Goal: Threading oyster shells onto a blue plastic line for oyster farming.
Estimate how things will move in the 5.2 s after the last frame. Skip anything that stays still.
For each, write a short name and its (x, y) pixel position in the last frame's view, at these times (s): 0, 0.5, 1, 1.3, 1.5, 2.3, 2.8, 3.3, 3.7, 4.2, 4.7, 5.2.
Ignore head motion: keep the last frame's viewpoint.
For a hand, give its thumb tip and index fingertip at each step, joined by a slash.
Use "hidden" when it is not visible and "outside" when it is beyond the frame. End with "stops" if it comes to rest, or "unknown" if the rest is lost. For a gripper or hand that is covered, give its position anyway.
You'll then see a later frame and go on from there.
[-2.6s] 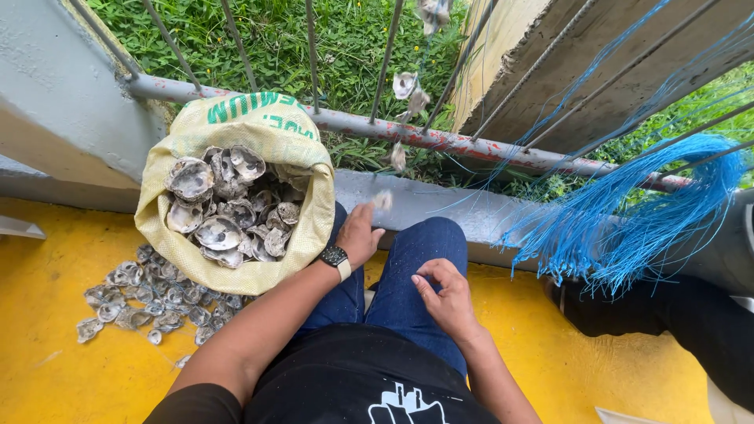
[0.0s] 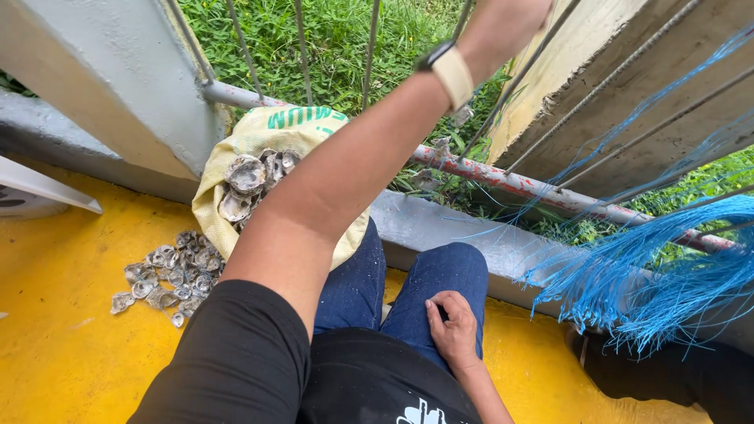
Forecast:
blue plastic line: hidden (450, 249) (390, 307) (387, 287) (389, 294) (381, 329) (482, 322) (503, 328) (504, 325) (504, 336) (509, 286) (508, 293)
right hand: (429, 302)/(433, 304) (439, 301)/(442, 297) (421, 312)/(425, 305) (449, 300)/(454, 296) (447, 304)/(453, 288) (389, 337)/(392, 328) (405, 333)/(407, 328) (415, 328)/(418, 326) (415, 330)/(418, 329) (419, 332)/(422, 330) (410, 308)/(412, 307) (410, 311)/(410, 312)

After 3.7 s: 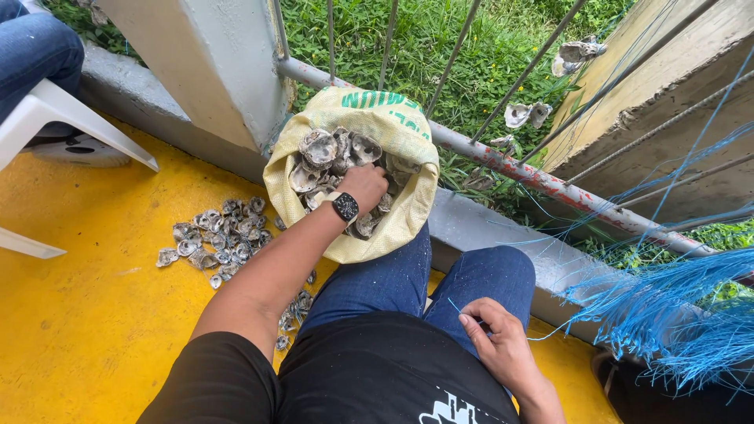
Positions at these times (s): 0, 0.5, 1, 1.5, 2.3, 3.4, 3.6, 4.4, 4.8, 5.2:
blue plastic line: (558, 329) (555, 339) (573, 289) (570, 297) (571, 300) (570, 304) (570, 305) (564, 303) (569, 302) (567, 295)
left hand: (372, 191)/(372, 189) (374, 186)/(373, 186) (349, 173)/(354, 172) (353, 200)/(354, 197) (368, 166)/(366, 171) (360, 182)/(362, 186) (365, 178)/(363, 180) (361, 177)/(362, 180) (370, 177)/(366, 178) (375, 176)/(377, 177)
right hand: (462, 319)/(464, 318) (466, 321)/(467, 320) (463, 295)/(464, 295) (461, 299)/(459, 300) (466, 302)/(463, 303) (467, 305)/(465, 307) (469, 303)/(467, 304) (462, 305)/(459, 306) (462, 306)/(460, 308) (461, 299)/(458, 298)

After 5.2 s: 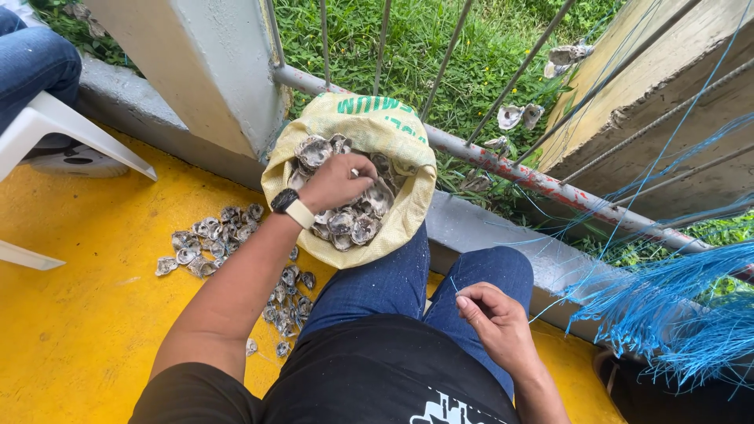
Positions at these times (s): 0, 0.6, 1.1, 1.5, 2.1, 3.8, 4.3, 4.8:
blue plastic line: (565, 294) (567, 281) (523, 237) (526, 237) (539, 247) hidden (579, 259) (671, 58)
oblong grey oyster shell: (357, 173) (373, 202) (386, 229) (390, 234) (422, 268) hidden hidden (663, 2)
left hand: (371, 181)/(373, 181) (371, 201)/(381, 195) (391, 218)/(401, 208) (397, 225)/(406, 216) (430, 255)/(433, 240) unknown
right hand: (459, 301)/(456, 300) (452, 275)/(450, 269) (428, 254)/(429, 250) (425, 257)/(426, 254) (444, 254)/(437, 238) unknown

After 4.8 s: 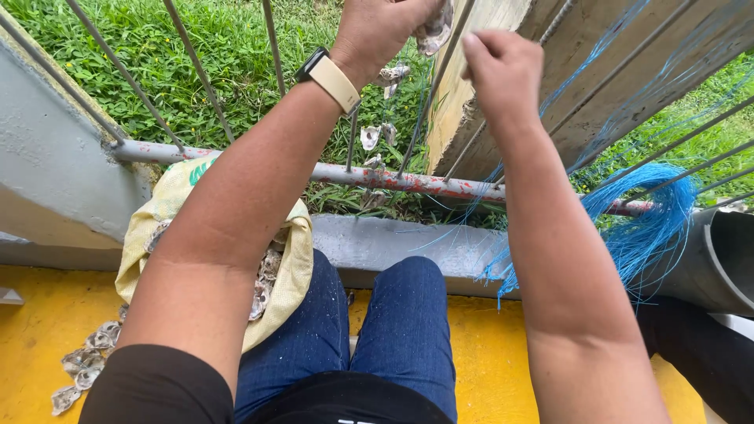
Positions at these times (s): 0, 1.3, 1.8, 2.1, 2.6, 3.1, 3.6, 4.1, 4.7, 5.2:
blue plastic line: (462, 71) (393, 236) (413, 232) (477, 299) (458, 259) (463, 266) (447, 284) (443, 285) (435, 273) (349, 258)
round grey oyster shell: hidden hidden hidden hidden hidden hidden hidden hidden (220, 271) (244, 287)
right hand: (470, 39)/(466, 42) (383, 321)/(384, 318) (410, 325)/(409, 322) (474, 372)/(472, 364) (512, 373)/(511, 357) (536, 392)/(524, 374) (509, 390)/(500, 383) (497, 388)/(491, 381) (429, 369)/(429, 356) (331, 329)/(328, 319)

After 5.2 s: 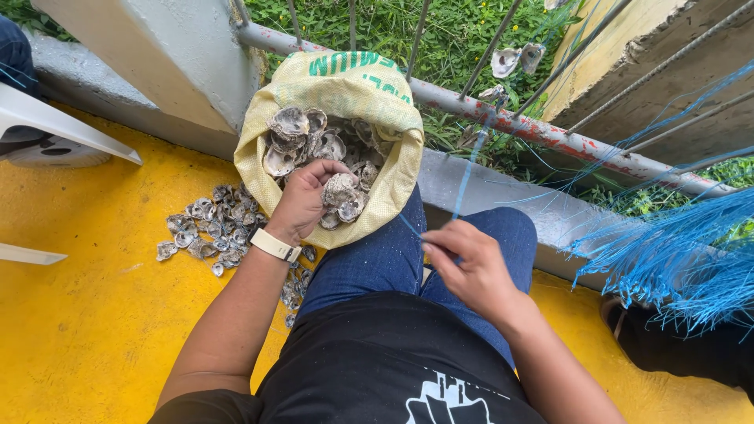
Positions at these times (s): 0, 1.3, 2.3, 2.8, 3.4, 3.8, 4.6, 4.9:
blue plastic line: (464, 183) (444, 175) (497, 182) (497, 256) (512, 232) (524, 225) outside outside
round grey oyster shell: (341, 190) (345, 210) (432, 221) (494, 233) hidden hidden (618, 50) (614, 37)
left hand: (344, 183)/(347, 171) (352, 208)/(356, 192) (436, 226)/(444, 179) (479, 224)/(494, 211) (547, 103)/(544, 103) (590, 19)/(591, 23) (608, 29)/outside (607, 25)/outside
right hand: (427, 250)/(425, 239) (401, 240)/(397, 234) (437, 238)/(438, 218) (530, 310)/(524, 306) (502, 338)/(499, 336) (498, 346)/(499, 347) (613, 51)/(612, 39) (604, 34)/(601, 22)

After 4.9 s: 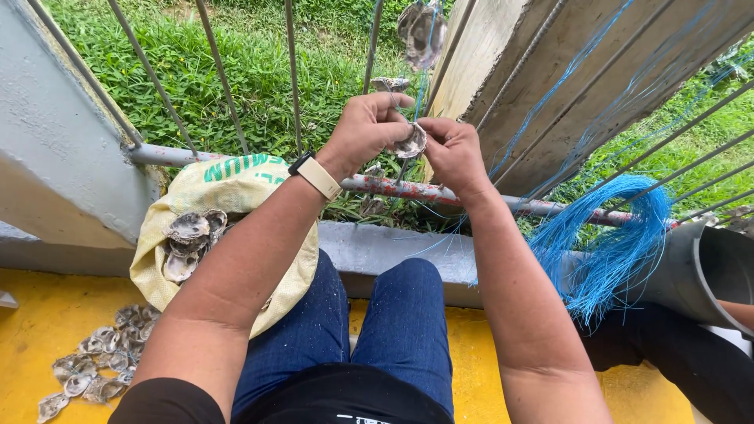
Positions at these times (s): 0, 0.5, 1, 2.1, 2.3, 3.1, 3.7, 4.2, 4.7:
blue plastic line: (419, 100) (426, 89) (406, 215) (426, 270) (427, 244) (428, 257) (422, 273) (429, 265) (413, 274)
round grey oyster shell: (408, 140) (418, 144) (410, 143) (405, 145) (380, 133) stops
left hand: (409, 130)/(415, 105) (414, 127)/(413, 124) (407, 126)/(404, 106) (412, 120)/(405, 120) (396, 142)/(385, 116) (272, 265)/(277, 265) (235, 264)/(244, 250) (288, 264)/(281, 263) (250, 243)/(257, 243)
right hand: (414, 133)/(411, 125) (424, 106)/(428, 107) (404, 270)/(403, 266) (434, 372)/(433, 367) (454, 383)/(457, 367) (464, 357)/(462, 357) (459, 361)/(457, 356) (453, 369)/(453, 357) (434, 358)/(433, 345)

